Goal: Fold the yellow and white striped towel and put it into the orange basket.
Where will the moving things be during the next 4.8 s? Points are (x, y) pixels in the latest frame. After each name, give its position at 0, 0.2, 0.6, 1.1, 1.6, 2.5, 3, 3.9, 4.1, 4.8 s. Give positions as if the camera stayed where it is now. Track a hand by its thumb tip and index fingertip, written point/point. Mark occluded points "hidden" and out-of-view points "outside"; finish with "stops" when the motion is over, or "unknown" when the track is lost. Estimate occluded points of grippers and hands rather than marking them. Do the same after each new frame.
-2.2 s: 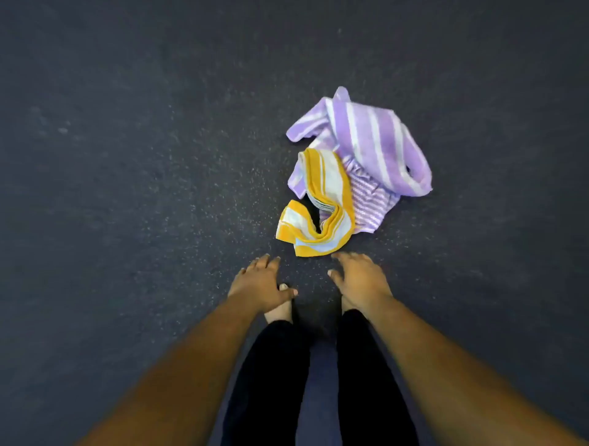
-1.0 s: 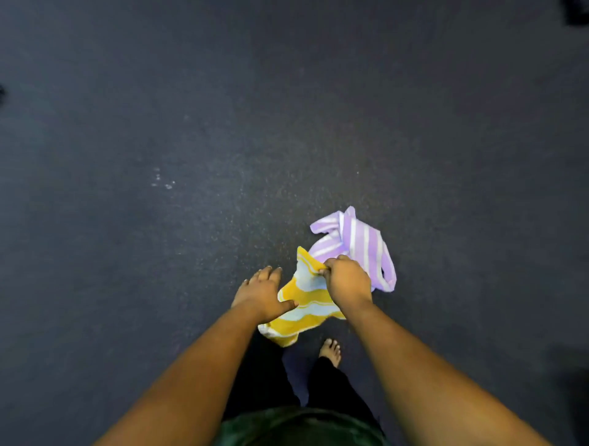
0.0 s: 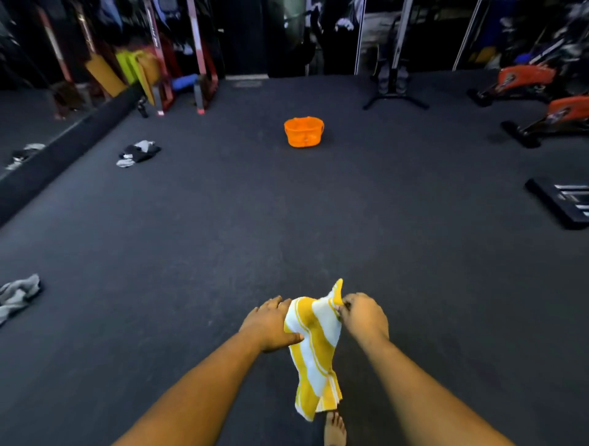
yellow and white striped towel: (316, 349) (318, 291) (310, 211) (308, 147) (321, 106) (318, 67) (302, 63) (305, 62) (307, 61) (309, 56)
left hand: (304, 334)/(289, 294) (303, 275)/(288, 246) (292, 194)/(281, 179) (296, 129)/(288, 118) (300, 98)/(291, 91) (313, 68)/(313, 77) (304, 48)/(306, 50) (291, 46)/(291, 48) (283, 46)/(281, 50) (303, 37)/(302, 38)
right hand: (338, 305)/(343, 309) (332, 246)/(337, 250) (319, 168)/(322, 172) (318, 112)/(320, 115) (320, 81)/(324, 83) (325, 47)/(323, 43) (302, 52)/(304, 52) (317, 41)/(319, 46) (330, 38)/(333, 41) (308, 39)/(309, 41)

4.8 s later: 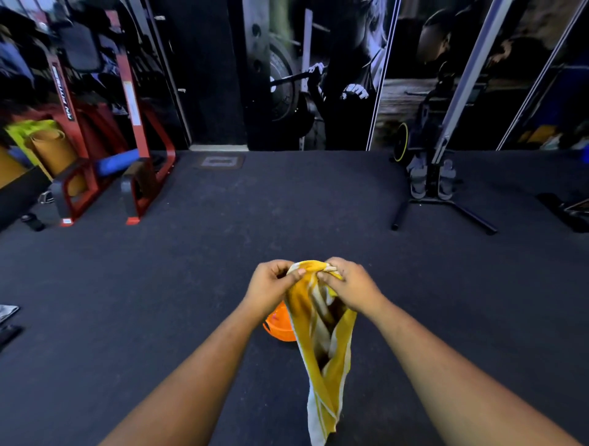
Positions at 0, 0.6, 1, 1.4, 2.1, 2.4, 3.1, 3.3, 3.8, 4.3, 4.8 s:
yellow and white striped towel: (322, 336) (318, 347) (315, 343) (324, 329) (316, 307) (310, 295) (302, 286) (297, 286) (303, 287) (326, 275) (321, 265)
left hand: (301, 271)/(300, 276) (313, 273)/(322, 277) (320, 272)/(329, 270) (324, 263)/(328, 257) (313, 209)/(315, 219) (272, 199)/(275, 209) (264, 190)/(268, 197) (248, 200)/(251, 209) (253, 194)/(253, 201) (255, 180)/(258, 189) (267, 169)/(274, 177)
right hand: (320, 274)/(324, 276) (320, 267)/(312, 269) (322, 271)/(316, 273) (337, 258)/(321, 259) (320, 269)/(325, 260) (345, 307)/(360, 303) (327, 289)/(332, 277) (341, 270)/(353, 257) (396, 207)/(406, 207) (401, 183)/(398, 181) (414, 181)/(419, 172)

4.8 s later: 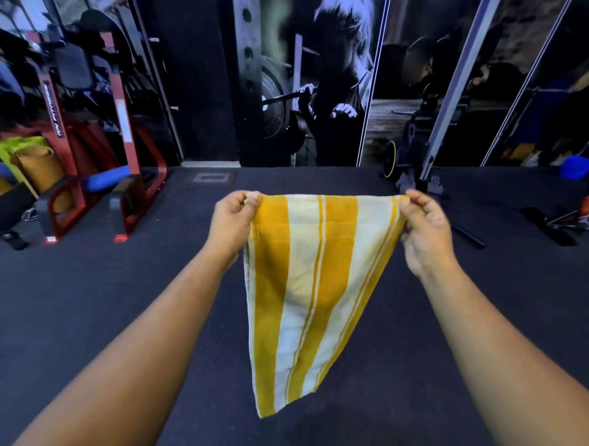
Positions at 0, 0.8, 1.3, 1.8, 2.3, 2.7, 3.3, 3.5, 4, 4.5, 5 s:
yellow and white striped towel: (311, 290) (316, 336) (311, 330) (301, 301) (310, 292) (321, 259) (314, 335) (309, 339) (319, 306) (315, 300) (315, 299)
left hand: (256, 193)/(264, 200) (309, 253)/(319, 248) (310, 248)/(319, 251) (299, 241)/(303, 227) (300, 267)/(300, 252) (301, 195)/(305, 197) (303, 277)/(308, 277) (305, 286)/(309, 296) (302, 258)/(304, 255) (297, 241)/(281, 236) (296, 256)/(289, 233)
right hand: (402, 204)/(406, 196) (315, 253)/(322, 249) (315, 259)/(313, 255) (334, 250)/(338, 225) (331, 193)/(330, 191) (335, 284)/(334, 274) (335, 301)/(334, 302) (342, 293)/(337, 295) (338, 268)/(340, 268) (333, 247)/(346, 259) (341, 252)/(349, 250)

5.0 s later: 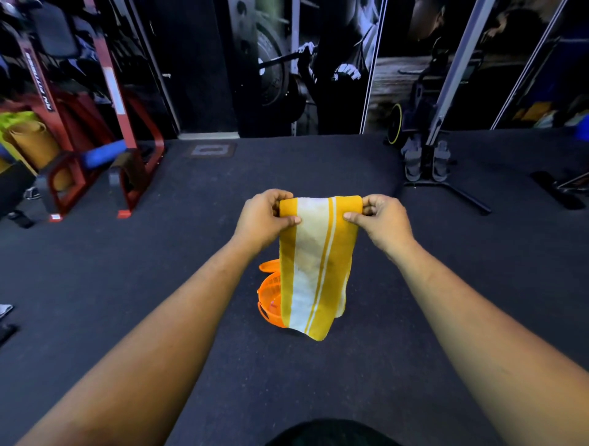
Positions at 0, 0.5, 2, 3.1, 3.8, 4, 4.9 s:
yellow and white striped towel: (318, 262) (317, 264) (318, 240) (285, 256) (284, 227) (299, 236) (295, 298)
left hand: (297, 220)/(289, 196) (296, 223)/(284, 200) (310, 245)/(300, 232) (269, 199)/(257, 195) (256, 207)/(259, 209) (271, 232)/(266, 235) (280, 297)/(277, 301)
right hand: (344, 215)/(352, 213) (342, 218)/(346, 206) (336, 240)/(344, 230) (304, 218)/(327, 207) (311, 238)/(311, 242) (323, 236)/(329, 234) (310, 292)/(314, 289)

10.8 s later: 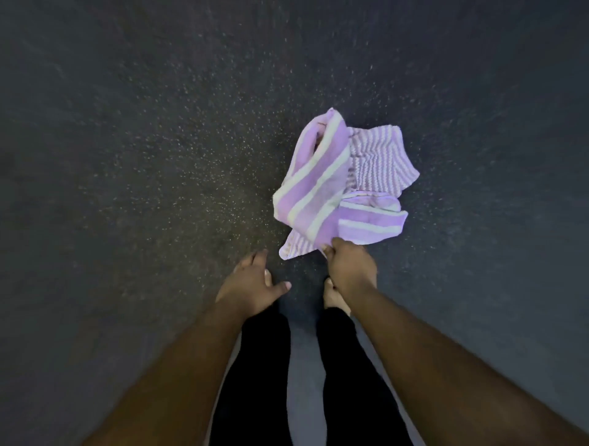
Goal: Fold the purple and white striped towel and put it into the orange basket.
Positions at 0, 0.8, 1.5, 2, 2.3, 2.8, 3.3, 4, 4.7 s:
purple and white striped towel: (320, 189) hidden hidden hidden hidden hidden hidden outside hidden

